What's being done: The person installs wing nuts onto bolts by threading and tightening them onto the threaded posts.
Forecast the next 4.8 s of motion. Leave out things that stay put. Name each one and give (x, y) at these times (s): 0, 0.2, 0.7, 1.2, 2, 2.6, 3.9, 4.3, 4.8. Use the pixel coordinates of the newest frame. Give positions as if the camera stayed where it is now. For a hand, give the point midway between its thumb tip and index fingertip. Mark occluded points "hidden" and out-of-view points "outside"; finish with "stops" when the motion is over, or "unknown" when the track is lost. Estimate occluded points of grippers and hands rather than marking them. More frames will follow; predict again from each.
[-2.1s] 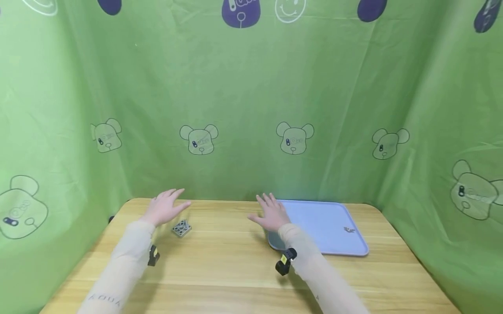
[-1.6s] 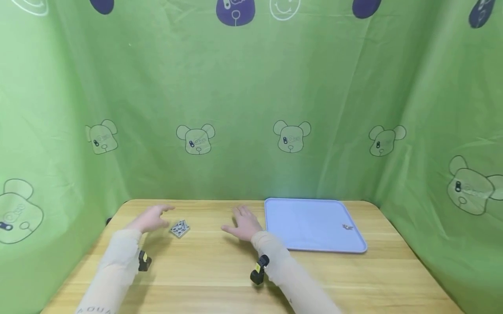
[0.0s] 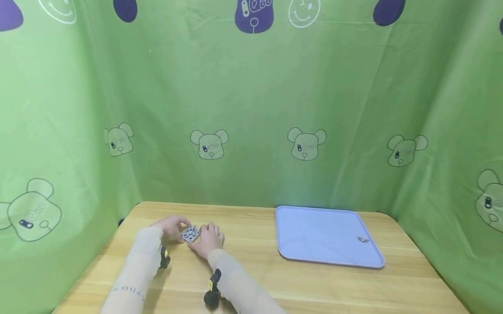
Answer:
square perforated metal plate with upright bolt: (191, 234) (192, 236) (204, 243) (223, 249) (247, 254) stops
left hand: (200, 233) (200, 235) (210, 244) (230, 251) (253, 256) stops
right hand: (207, 237) (209, 239) (222, 244) (241, 249) (264, 254) (265, 255) (321, 217) (346, 211) (370, 223)

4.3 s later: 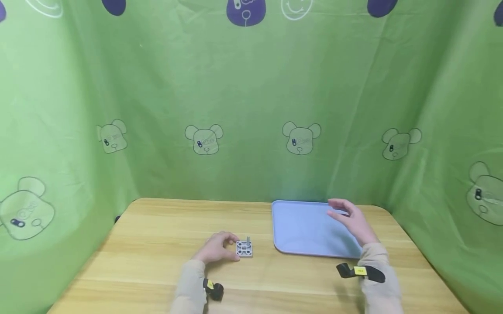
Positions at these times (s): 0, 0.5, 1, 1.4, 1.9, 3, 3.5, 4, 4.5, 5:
small metal wing nut: (357, 233) (357, 233) (357, 232) (356, 232) (357, 232) (352, 209) (338, 200) (310, 200) (281, 202) (261, 211)
right hand: (340, 205) (364, 217) (371, 230) (368, 232) (368, 233) (363, 209) (351, 201) (324, 201) (295, 203) (274, 211)

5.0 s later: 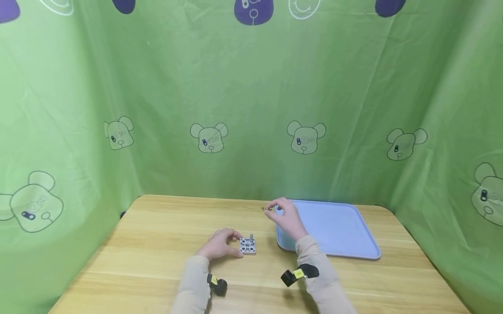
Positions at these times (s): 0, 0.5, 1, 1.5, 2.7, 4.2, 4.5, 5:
small metal wing nut: (266, 209) (253, 223) (250, 230) stops
right hand: (278, 209) (266, 221) (262, 229) (263, 231) (263, 232) (263, 228) (265, 219) (267, 220)

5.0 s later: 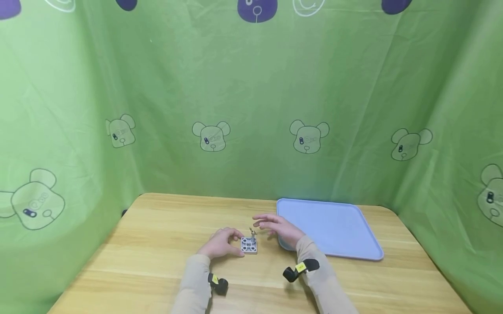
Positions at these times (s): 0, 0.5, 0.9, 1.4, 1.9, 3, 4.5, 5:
right hand: (269, 220) (265, 225) (264, 227) (263, 228) (263, 228) (264, 230) (266, 224) (263, 229)

